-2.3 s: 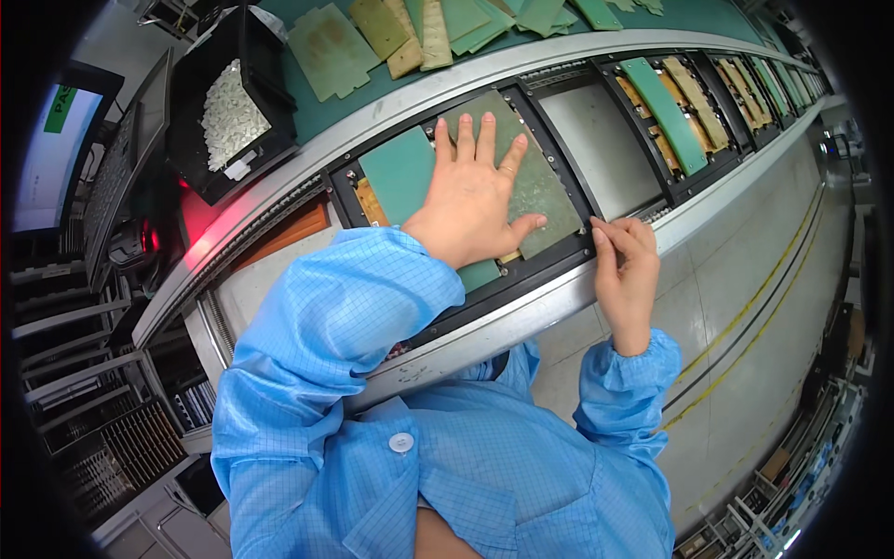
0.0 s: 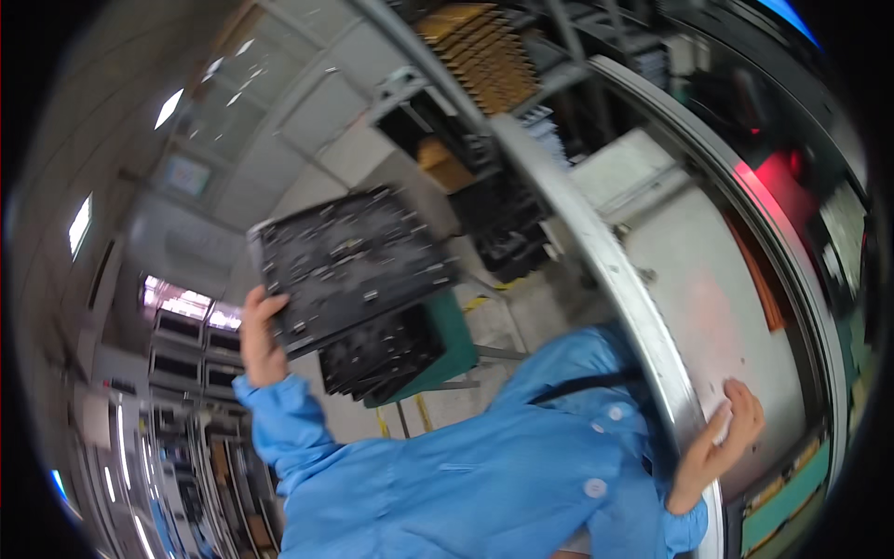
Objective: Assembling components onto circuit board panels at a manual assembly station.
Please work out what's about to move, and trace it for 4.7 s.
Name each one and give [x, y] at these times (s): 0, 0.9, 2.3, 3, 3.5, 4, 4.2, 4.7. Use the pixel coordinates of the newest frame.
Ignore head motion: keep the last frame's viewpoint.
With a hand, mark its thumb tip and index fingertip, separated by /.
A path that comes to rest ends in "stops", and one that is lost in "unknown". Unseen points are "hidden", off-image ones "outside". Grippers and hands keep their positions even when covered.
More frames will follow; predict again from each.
black carrier pallet: [352, 266] [432, 444] stops
yellow circuit board strip: hidden hidden hidden outside [708, 478] outside [660, 541] [745, 338]
yellow circuit board strip: hidden hidden hidden [483, 436] [627, 352] [441, 371] [422, 282] [228, 167]
left hand: [279, 306]/[271, 284] [444, 303]/[477, 279] [267, 98]/[269, 97] [329, 482]/[328, 471] [367, 396]/[371, 276] [409, 493]/[395, 367] [378, 409]/[333, 260] [238, 176]/[229, 146]
right hand: [717, 405]/[722, 385] [544, 551]/[600, 537] [643, 549]/[679, 522] outside/[585, 525] [622, 509]/[712, 438] [527, 514]/[648, 529] [548, 445]/[704, 454] [710, 408]/[789, 361]

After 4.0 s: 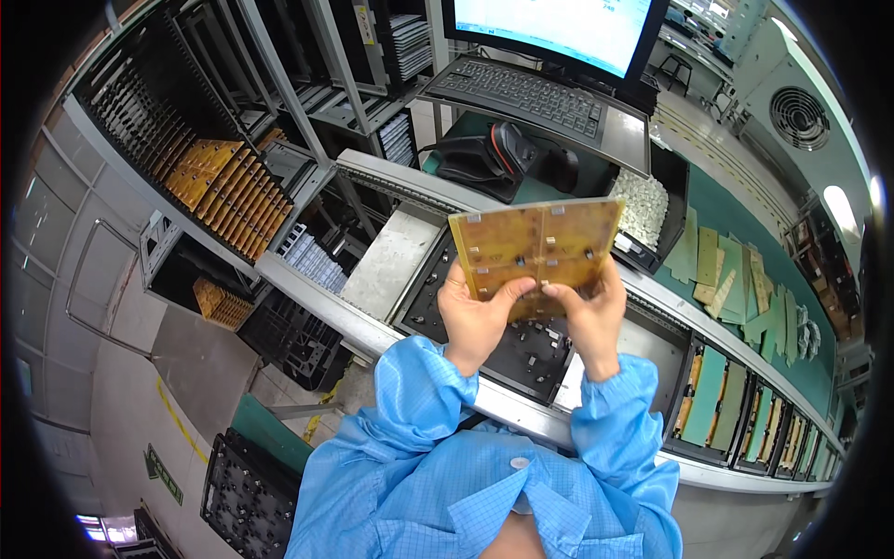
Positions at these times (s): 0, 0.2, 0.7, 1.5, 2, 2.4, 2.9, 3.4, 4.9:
yellow circuit board strip: [578, 254] [567, 227] [554, 215] [518, 277] [519, 278] [531, 288] stops
yellow circuit board strip: [500, 257] [492, 230] [331, 226] [322, 273] [352, 273] [500, 294] [490, 319] [508, 329] [515, 339]
left hand: [528, 279]/[502, 248] [517, 244]/[489, 221] [366, 224]/[318, 214] [340, 266]/[298, 257] [375, 274]/[335, 253] [369, 281]/[359, 251] [444, 308]/[442, 269] [492, 378]/[484, 306] [479, 274]/[504, 274]
right hand: [547, 285]/[571, 251] [534, 258]/[561, 225] [557, 232]/[567, 211] [515, 304]/[516, 265] [518, 315]/[521, 277] [549, 307]/[533, 273] [532, 359]/[521, 322] [536, 399]/[537, 357] [522, 321]/[527, 317]

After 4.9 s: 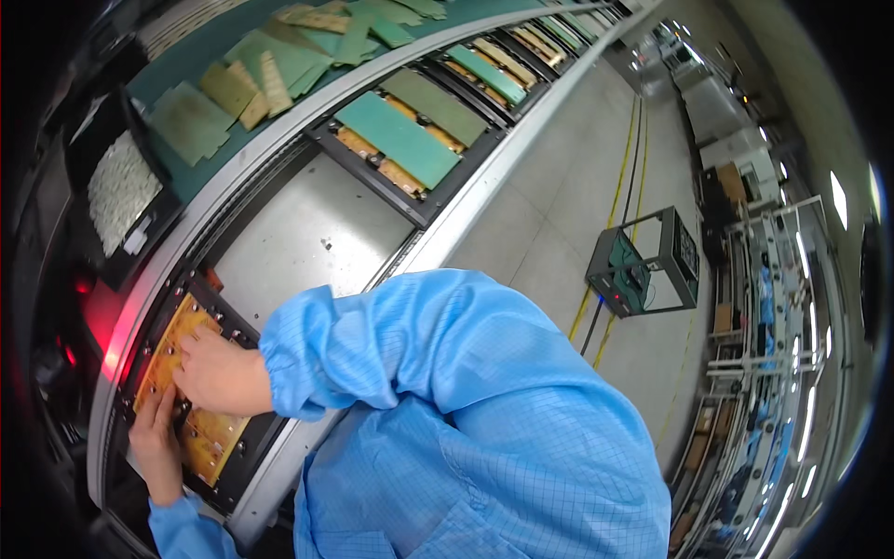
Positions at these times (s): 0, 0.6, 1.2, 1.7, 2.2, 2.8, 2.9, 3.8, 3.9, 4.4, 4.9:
left hand: [166, 418]/[164, 390] [261, 450]/[240, 435] [256, 444]/[247, 432] [235, 470]/[237, 515] [236, 461]/[236, 511] [407, 478]/[393, 494] [523, 503]/[512, 506] outside outside outside outside
right hand: [211, 386]/[208, 377] [265, 326]/[256, 325] [315, 372]/[296, 361] [284, 365]/[275, 369] [249, 313]/[240, 301] [252, 251]/[235, 241] [287, 274]/[268, 273] outside outside outside outside

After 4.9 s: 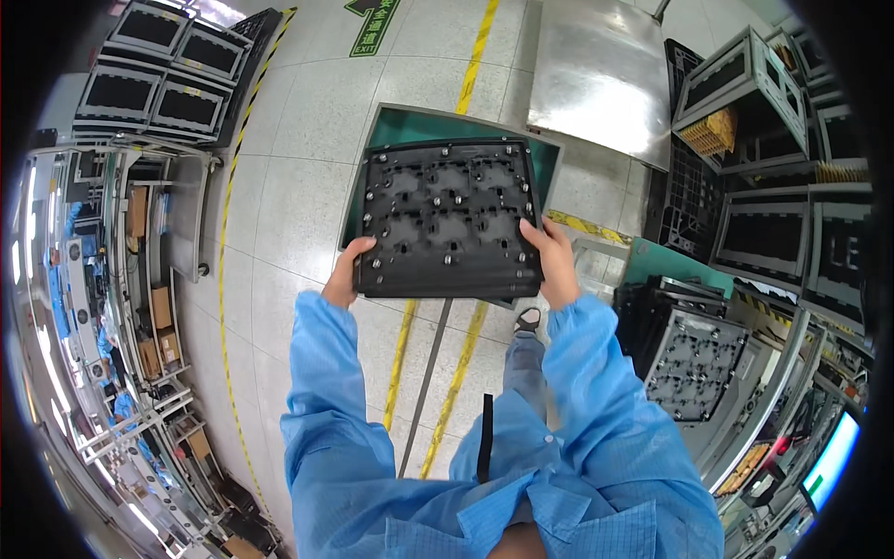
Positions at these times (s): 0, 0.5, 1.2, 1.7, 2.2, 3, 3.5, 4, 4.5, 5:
stack of black carrier pallets: [447, 215] [597, 423] [686, 386] [714, 376] stops
left hand: [370, 240]/[385, 245] [428, 312]/[462, 335] [620, 392]/[607, 389] [585, 339]/[568, 317] [718, 462]/[731, 448] [747, 428]/[740, 411] [741, 423]/[739, 400] [752, 452]/[755, 444] [754, 453]/[753, 459] [740, 460]/[745, 461]
right hand: [524, 222]/[526, 216] [700, 450]/[682, 436] [726, 397]/[729, 381] [672, 472]/[689, 460] [676, 514]/[673, 509] [674, 522]/[678, 516] [674, 522]/[676, 516] [700, 526]/[695, 514] [715, 499]/[719, 501] [693, 525]/[699, 525]

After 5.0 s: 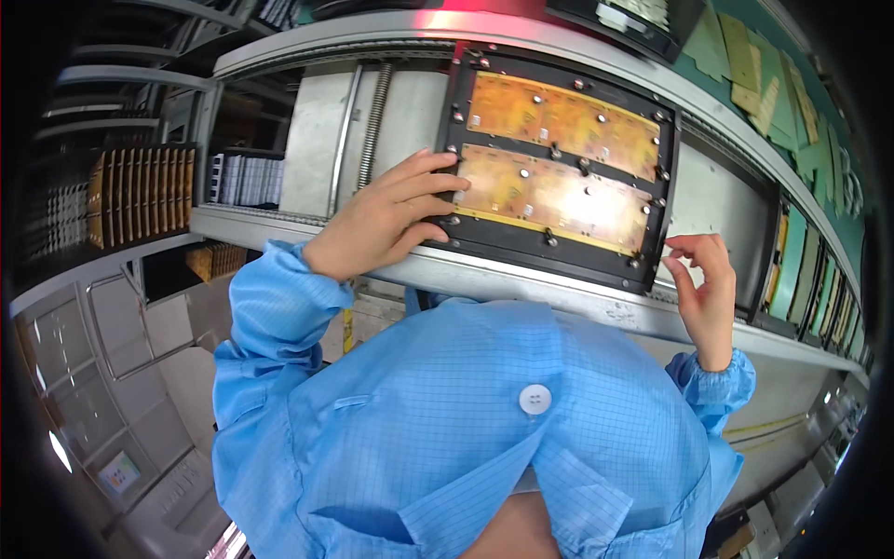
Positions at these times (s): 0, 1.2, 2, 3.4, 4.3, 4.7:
left hand: [442, 233]/[446, 210] [478, 77]/[476, 66] [475, 129]/[467, 112] [422, 339]/[420, 327] [386, 372]/[382, 363] [383, 363]/[379, 354]
right hand: [670, 260]/[674, 244] [660, 127]/[681, 137] [591, 97]/[614, 86] outside outside outside

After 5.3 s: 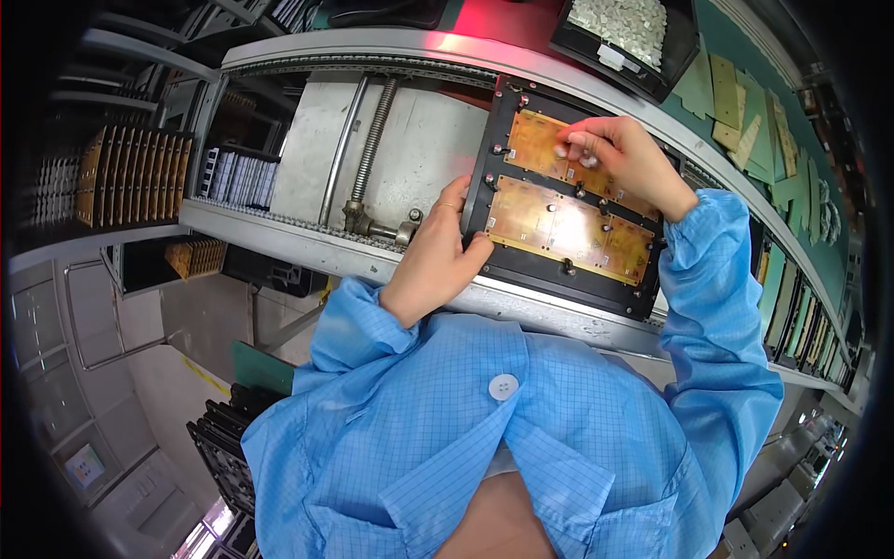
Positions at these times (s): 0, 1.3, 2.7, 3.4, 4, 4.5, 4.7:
handful of small white connectors: [578, 154] [594, 171] stops
small white connector: hidden [524, 108] [525, 103] [537, 116] [540, 115] stops
small white connector: hidden [623, 190] [623, 190] [622, 193] [639, 147] [611, 134] [593, 136]
left hand: [482, 236]/[465, 180] [526, 115]/[521, 110] [521, 99]/[524, 92] [529, 115]/[536, 110] [571, 150]/[586, 129] [563, 135]/[565, 127] [532, 137]/[537, 130]
right hand: [572, 137]/[563, 138] [629, 159]/[633, 151] [647, 167]/[646, 159] [635, 200]/[634, 187] [642, 146]/[631, 139] [622, 137]/[612, 126] [612, 144]/[603, 133]

